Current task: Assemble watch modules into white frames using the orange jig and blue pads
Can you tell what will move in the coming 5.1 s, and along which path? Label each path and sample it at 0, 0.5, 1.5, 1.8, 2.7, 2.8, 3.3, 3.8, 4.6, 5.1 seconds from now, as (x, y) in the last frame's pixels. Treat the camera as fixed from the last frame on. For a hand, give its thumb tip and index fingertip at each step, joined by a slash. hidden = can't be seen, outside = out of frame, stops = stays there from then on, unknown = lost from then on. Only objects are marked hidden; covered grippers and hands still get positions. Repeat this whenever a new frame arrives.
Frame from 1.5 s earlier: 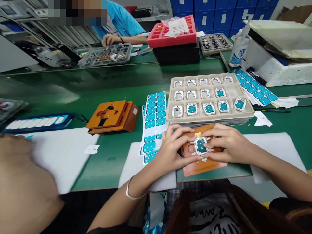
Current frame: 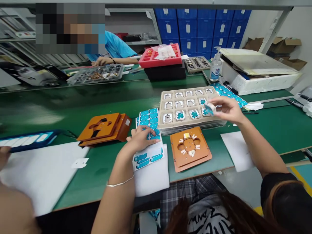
white watch frame: (210, 109) (213, 99) stops
white watch frame: (209, 91) (206, 101) (196, 133) (196, 134) (187, 143) (187, 143) (187, 143) (187, 143) (214, 108) (214, 89)
blue adhesive pad: (209, 109) (213, 100) stops
blue adhesive pad: (154, 137) (151, 136) (190, 144) (189, 144) (186, 143) (186, 143) (187, 142) (186, 143) (213, 108) (213, 89)
left hand: (160, 139)/(154, 137) (158, 136)/(153, 135) (182, 153)/(193, 148) (181, 154)/(192, 148) (189, 152)/(186, 138) (189, 152)/(186, 138) (189, 153)/(185, 139) (191, 154)/(190, 136) (162, 129)/(150, 132) (158, 133)/(150, 133)
right hand: (213, 115)/(207, 103) (212, 94)/(207, 89) (197, 140)/(203, 141) (199, 141)/(199, 134) (193, 150)/(189, 143) (193, 150)/(189, 143) (193, 151)/(192, 144) (194, 151)/(194, 139) (221, 105)/(209, 113) (212, 90)/(209, 89)

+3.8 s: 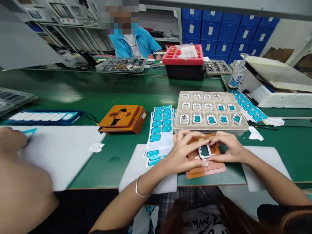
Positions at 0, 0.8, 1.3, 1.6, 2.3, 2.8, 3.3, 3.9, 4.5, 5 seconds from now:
white watch frame: (204, 151) (236, 119) (234, 97) (232, 97) (228, 98) stops
white watch frame: (218, 98) (218, 98) (218, 98) (218, 97) (220, 110) (216, 141) (213, 141) (205, 150) (216, 150) (232, 145)
blue adhesive pad: (204, 151) (236, 119) (234, 97) (233, 97) (230, 98) stops
blue adhesive pad: hidden (167, 130) (166, 130) (180, 128) (205, 153) (205, 152) (204, 152) (204, 151) (215, 150) (231, 145)
left hand: (207, 163)/(207, 143) (175, 129)/(163, 130) (172, 132)/(164, 131) (176, 128)/(179, 129) (195, 154)/(204, 157) (200, 168)/(207, 157) (201, 160)/(204, 153) (204, 161)/(202, 144) (207, 173)/(208, 135) (171, 138)/(161, 134)
right hand: (209, 160)/(210, 148) (245, 117)/(229, 123) (232, 98)/(228, 96) (221, 103)/(214, 98) (219, 113)/(216, 107) (219, 150)/(214, 147) (215, 152)/(213, 144) (208, 159)/(206, 152) (220, 165)/(211, 139) (238, 143)/(214, 142)

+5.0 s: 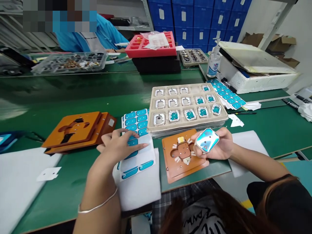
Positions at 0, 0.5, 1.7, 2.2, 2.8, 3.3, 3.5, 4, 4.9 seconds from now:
white watch frame: (207, 140) (214, 142) (186, 90) (189, 90) (193, 90) stops
white watch frame: (184, 90) (184, 90) (184, 90) (184, 102) (188, 141) (190, 140) (190, 140) (183, 150) (194, 141)
blue adhesive pad: (207, 140) (216, 142) hidden hidden (194, 90) stops
blue adhesive pad: hidden hidden (142, 134) (140, 134) (180, 154) (183, 153) (184, 153) (182, 150) (194, 141)
left hand: (149, 141)/(138, 140) (147, 134)/(139, 132) (152, 135)/(142, 133) (149, 137)/(141, 135) (173, 154)/(181, 157) (175, 157)/(186, 155) (181, 165)/(186, 157) (186, 163)/(181, 144) (155, 140)/(162, 127)
right hand: (215, 136)/(191, 140) (210, 127)/(207, 148) (187, 97)/(181, 92) (189, 101)/(186, 97) (196, 148)/(188, 142) (197, 146)/(190, 140) (196, 145)/(190, 142) (189, 159)/(185, 152) (201, 148)/(190, 134)

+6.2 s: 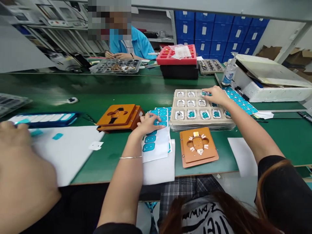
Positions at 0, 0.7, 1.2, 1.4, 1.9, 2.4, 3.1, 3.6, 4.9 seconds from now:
white watch frame: (202, 103) (202, 103) (203, 103) (202, 104) (204, 134) (204, 133) (197, 140) (206, 135) (219, 126)
blue adhesive pad: (162, 124) (162, 125) (182, 129) (187, 134) (199, 145) (198, 143) (197, 142) (205, 137) (221, 126)
white sheet of blue pads: (156, 135) (157, 136) (156, 129) (156, 129) (156, 129) (156, 129) (156, 129) (156, 129) (158, 127)
left hand: (167, 127)/(160, 123) (169, 128)/(160, 125) (178, 130)/(181, 131) (193, 145)/(200, 148) (193, 154)/(197, 149) (194, 154)/(198, 149) (197, 152)/(194, 137) (187, 145)/(190, 126) (162, 139)/(157, 137)
right hand: (205, 97)/(202, 91) (200, 109)/(198, 103) (200, 110)/(198, 106) (200, 108)/(198, 103) (207, 143)/(204, 139) (208, 142)/(206, 137) (201, 149)/(200, 145) (209, 146)/(204, 129) (220, 120)/(213, 126)

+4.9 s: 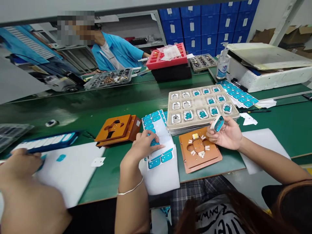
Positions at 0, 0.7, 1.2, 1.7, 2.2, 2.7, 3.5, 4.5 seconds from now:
white watch frame: (217, 124) (198, 102) stops
white watch frame: (187, 104) (187, 104) (187, 104) (202, 130) (204, 136) (204, 135) (197, 143) (200, 142)
blue adhesive pad: (219, 124) (198, 103) stops
blue adhesive pad: (153, 142) (153, 139) (153, 139) (158, 132) (198, 144) (198, 146) (198, 144) (200, 142)
left hand: (163, 145)/(157, 143) (161, 145)/(154, 138) (161, 145)/(154, 139) (161, 133)/(162, 127) (190, 149)/(200, 152) (189, 152)/(199, 151) (199, 153)/(194, 138) (197, 150)/(198, 135)
right hand: (218, 117)/(211, 125) (199, 103)/(197, 102) (187, 111)/(184, 107) (208, 130)/(205, 128) (209, 138)/(206, 135) (211, 140)/(206, 138) (202, 154)/(203, 146) (206, 153)/(197, 135)

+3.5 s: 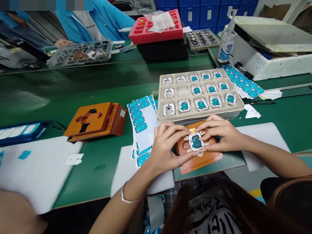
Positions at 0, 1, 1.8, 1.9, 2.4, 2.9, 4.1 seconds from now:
white watch frame: (196, 141) (200, 144) (199, 140) (201, 139) (205, 137) (207, 140) (182, 92)
blue adhesive pad: (196, 142) (201, 145) (200, 141) (202, 140) (206, 138) (208, 142) hidden
blue adhesive pad: (141, 127) (141, 127) (141, 127) (141, 127) (144, 132) (144, 133) (195, 150)
white sheet of blue pads: (144, 124) (144, 124) (144, 124) (148, 124) (149, 124) (149, 127) (145, 125)
left hand: (198, 152)/(192, 135) (195, 152)/(199, 135) (145, 116)/(144, 106) (147, 123)/(144, 118) (153, 132)/(143, 129) (153, 133)/(146, 129) (189, 155)/(200, 151)
right hand: (201, 154)/(202, 144) (208, 157)/(196, 133) (204, 138)/(192, 134) (205, 130)/(193, 130) (212, 130)/(193, 122) (217, 133)/(201, 128) (186, 93)/(181, 97)

